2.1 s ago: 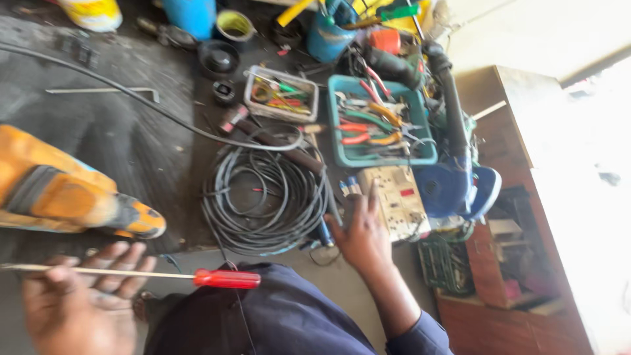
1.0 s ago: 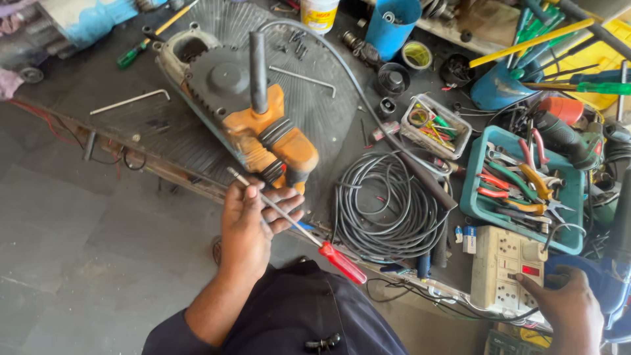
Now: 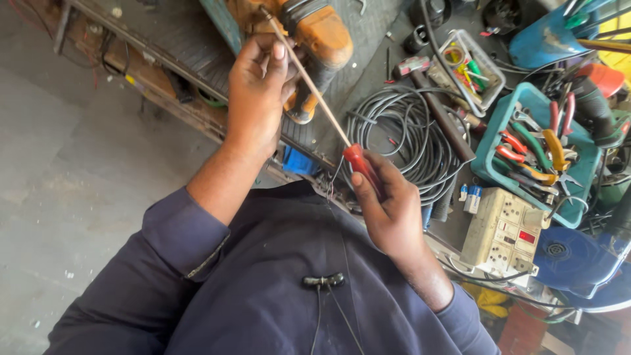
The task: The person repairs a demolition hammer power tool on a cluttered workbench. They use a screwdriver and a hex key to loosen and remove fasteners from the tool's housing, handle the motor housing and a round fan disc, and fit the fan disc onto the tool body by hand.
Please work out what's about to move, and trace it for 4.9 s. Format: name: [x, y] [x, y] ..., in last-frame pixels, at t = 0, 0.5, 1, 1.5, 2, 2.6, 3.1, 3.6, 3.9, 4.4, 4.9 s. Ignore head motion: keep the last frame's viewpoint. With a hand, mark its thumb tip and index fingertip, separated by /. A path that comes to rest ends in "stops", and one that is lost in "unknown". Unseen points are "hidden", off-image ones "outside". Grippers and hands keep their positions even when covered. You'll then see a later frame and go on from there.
red-handled screwdriver: [333, 122] [333, 124] [332, 113] [338, 104] [338, 114] [339, 124] [337, 120] [338, 131] [337, 124] [335, 124] [325, 126]
left hand: [281, 45]/[287, 49] [284, 34]/[287, 49] [274, 32]/[288, 35] [310, 82]/[320, 58] [319, 88]/[335, 110] [328, 108]/[339, 116] [330, 93]/[346, 104] [323, 96]/[346, 101] [323, 90]/[335, 105] [323, 95]/[332, 106] [318, 97]/[324, 100]
right hand: [355, 177]/[361, 152] [351, 177]/[364, 150] [354, 167]/[354, 142] [361, 158]/[376, 123] [358, 157]/[378, 126] [378, 188]/[390, 148] [396, 180]/[365, 164] [381, 205]/[382, 178] [369, 193]/[383, 172] [350, 178]/[373, 158] [335, 145]/[333, 162]

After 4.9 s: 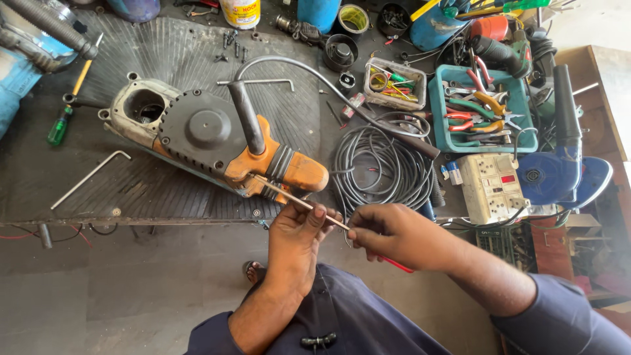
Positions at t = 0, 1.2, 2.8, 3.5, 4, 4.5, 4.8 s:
red-handled screwdriver: [337, 223] [338, 227] [219, 272] [221, 239] [225, 238] [229, 236] [217, 269]
left hand: [321, 207]/[323, 202] [282, 204]/[292, 197] [229, 260]/[225, 223] [238, 228]/[232, 194] unknown
right hand: [354, 236]/[357, 243] [324, 213]/[316, 229] [261, 244]/[266, 188] [237, 237]/[240, 222] unknown

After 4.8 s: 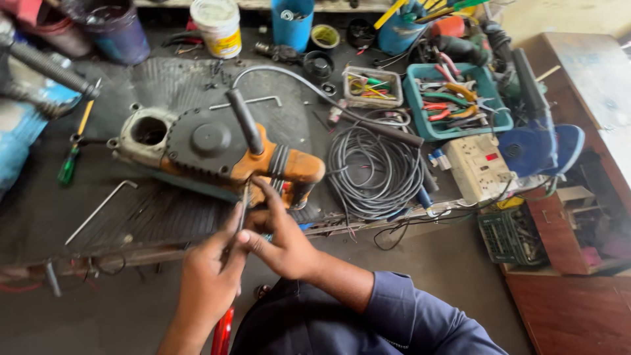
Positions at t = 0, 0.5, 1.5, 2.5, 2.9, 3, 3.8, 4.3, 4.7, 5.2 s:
red-handled screwdriver: [233, 266] [229, 273] [217, 272] [217, 271] [266, 266] [284, 269] [341, 188] [346, 178] stops
orange demolition hammer: [217, 153] [217, 153] [217, 153] [217, 153] [217, 153] [217, 153] [218, 157] [208, 165] stops
dark gray vented fan cover: [205, 141] [205, 141] [205, 141] [205, 141] [205, 141] [205, 141] [201, 150] [187, 149] [203, 151] [196, 152]
left hand: [244, 244]/[240, 212] [244, 240]/[240, 207] [231, 256]/[229, 217] [242, 248]/[233, 226] [272, 259]/[266, 243] [284, 264]/[282, 250] [344, 160]/[335, 137] [340, 176]/[345, 162] [341, 178]/[343, 170] [337, 179]/[340, 171]
right hand: [240, 238]/[255, 176] [248, 230]/[258, 181] [259, 180]/[257, 185] [250, 81]/[256, 80] [227, 57]/[231, 53] [253, 80]/[254, 76] [380, 198]/[370, 183] [388, 203]/[372, 184] [397, 195]/[379, 180] [397, 185]/[374, 179]

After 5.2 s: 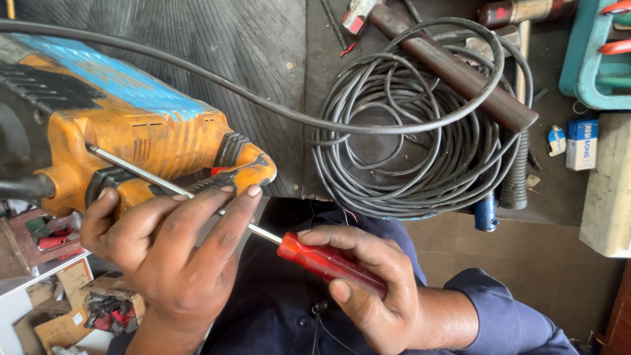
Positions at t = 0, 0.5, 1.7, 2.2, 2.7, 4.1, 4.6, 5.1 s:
red-handled screwdriver: [251, 228] [225, 245] [178, 220] [184, 230] [209, 219] [229, 228] [238, 222] [230, 211]
orange demolition hammer: [99, 128] [87, 125] [92, 97] [93, 94] [85, 92] [80, 105] stops
dark gray vented fan cover: [25, 123] [17, 126] [54, 100] [55, 97] [47, 96] [29, 104] [31, 108] [35, 106]
left hand: [239, 215]/[252, 198] [237, 242]/[235, 231] [206, 211]/[191, 197] [194, 214]/[174, 199] [199, 215]/[176, 199] [238, 212]/[229, 204] [234, 208]/[236, 202] [237, 210]/[234, 204]
right hand: [338, 277]/[316, 230] [326, 280]/[302, 251] [310, 248]/[309, 197] [308, 262]/[301, 203] [328, 250]/[317, 205] [324, 270]/[327, 224] [327, 260]/[344, 200] [320, 257]/[317, 183]

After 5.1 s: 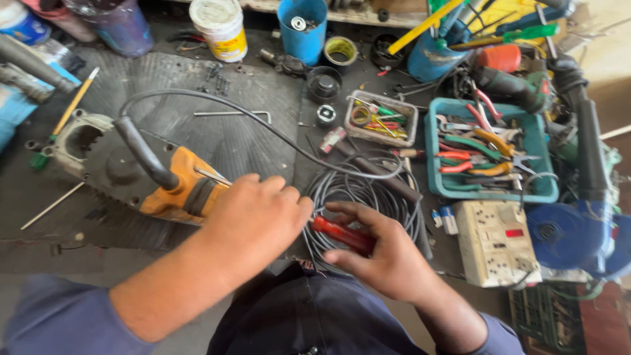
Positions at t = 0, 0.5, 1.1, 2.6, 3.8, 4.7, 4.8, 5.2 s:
red-handled screwdriver: [296, 212] [295, 216] [300, 191] [268, 137] stops
orange demolition hammer: [146, 173] [159, 170] [195, 149] [130, 165] [107, 163] [65, 160] [65, 161] [72, 160]
dark gray vented fan cover: [126, 166] [131, 161] [169, 141] [142, 179] [110, 160] [92, 156] [92, 156] [102, 148]
left hand: [289, 221]/[288, 216] [280, 224]/[278, 217] [268, 212]/[256, 200] [137, 212]/[173, 131] [88, 211]/[132, 108] [78, 202]/[78, 111] [72, 203]/[74, 111] [86, 198]/[80, 95]
right hand: [336, 245]/[333, 207] [335, 225]/[317, 224] [272, 229]/[274, 214] [148, 214]/[177, 164] [172, 184]/[191, 188] [84, 205]/[71, 89] [92, 208]/[71, 95] [89, 199]/[97, 85]

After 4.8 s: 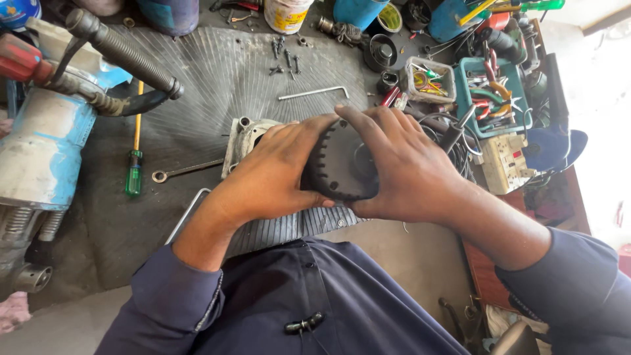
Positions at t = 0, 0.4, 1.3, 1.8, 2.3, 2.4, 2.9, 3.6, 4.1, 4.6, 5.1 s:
orange demolition hammer: [323, 170] [329, 167] [330, 164] [350, 173] [386, 183] [365, 183] [382, 185] [370, 143] [364, 145] [363, 157] [360, 160]
dark gray vented fan cover: [360, 160] [365, 150] [366, 125] [373, 166] [473, 118] [431, 91] [268, 31] [266, 42] stops
thin black ring: hidden hidden hidden hidden hidden [370, 181] [390, 187] [376, 138] [359, 145] [369, 92] [259, 40]
left hand: [332, 207]/[334, 119] [336, 200]/[333, 102] [316, 173]/[323, 77] [342, 229]/[376, 118] [421, 189]/[492, 43] [380, 162]/[427, 24] [275, 77]/outside [362, 168]/[365, 89] [343, 178]/[369, 112] [365, 153]/[390, 50] [274, 74]/outside
right hand: [361, 206]/[343, 104] [366, 199]/[360, 90] [376, 173]/[365, 56] [422, 165]/[424, 161] [425, 175]/[433, 162] [424, 185]/[430, 170] [430, 200]/[437, 192] [426, 140]/[431, 128] [423, 139]/[429, 128] [424, 157]/[428, 148] [424, 167]/[425, 159]

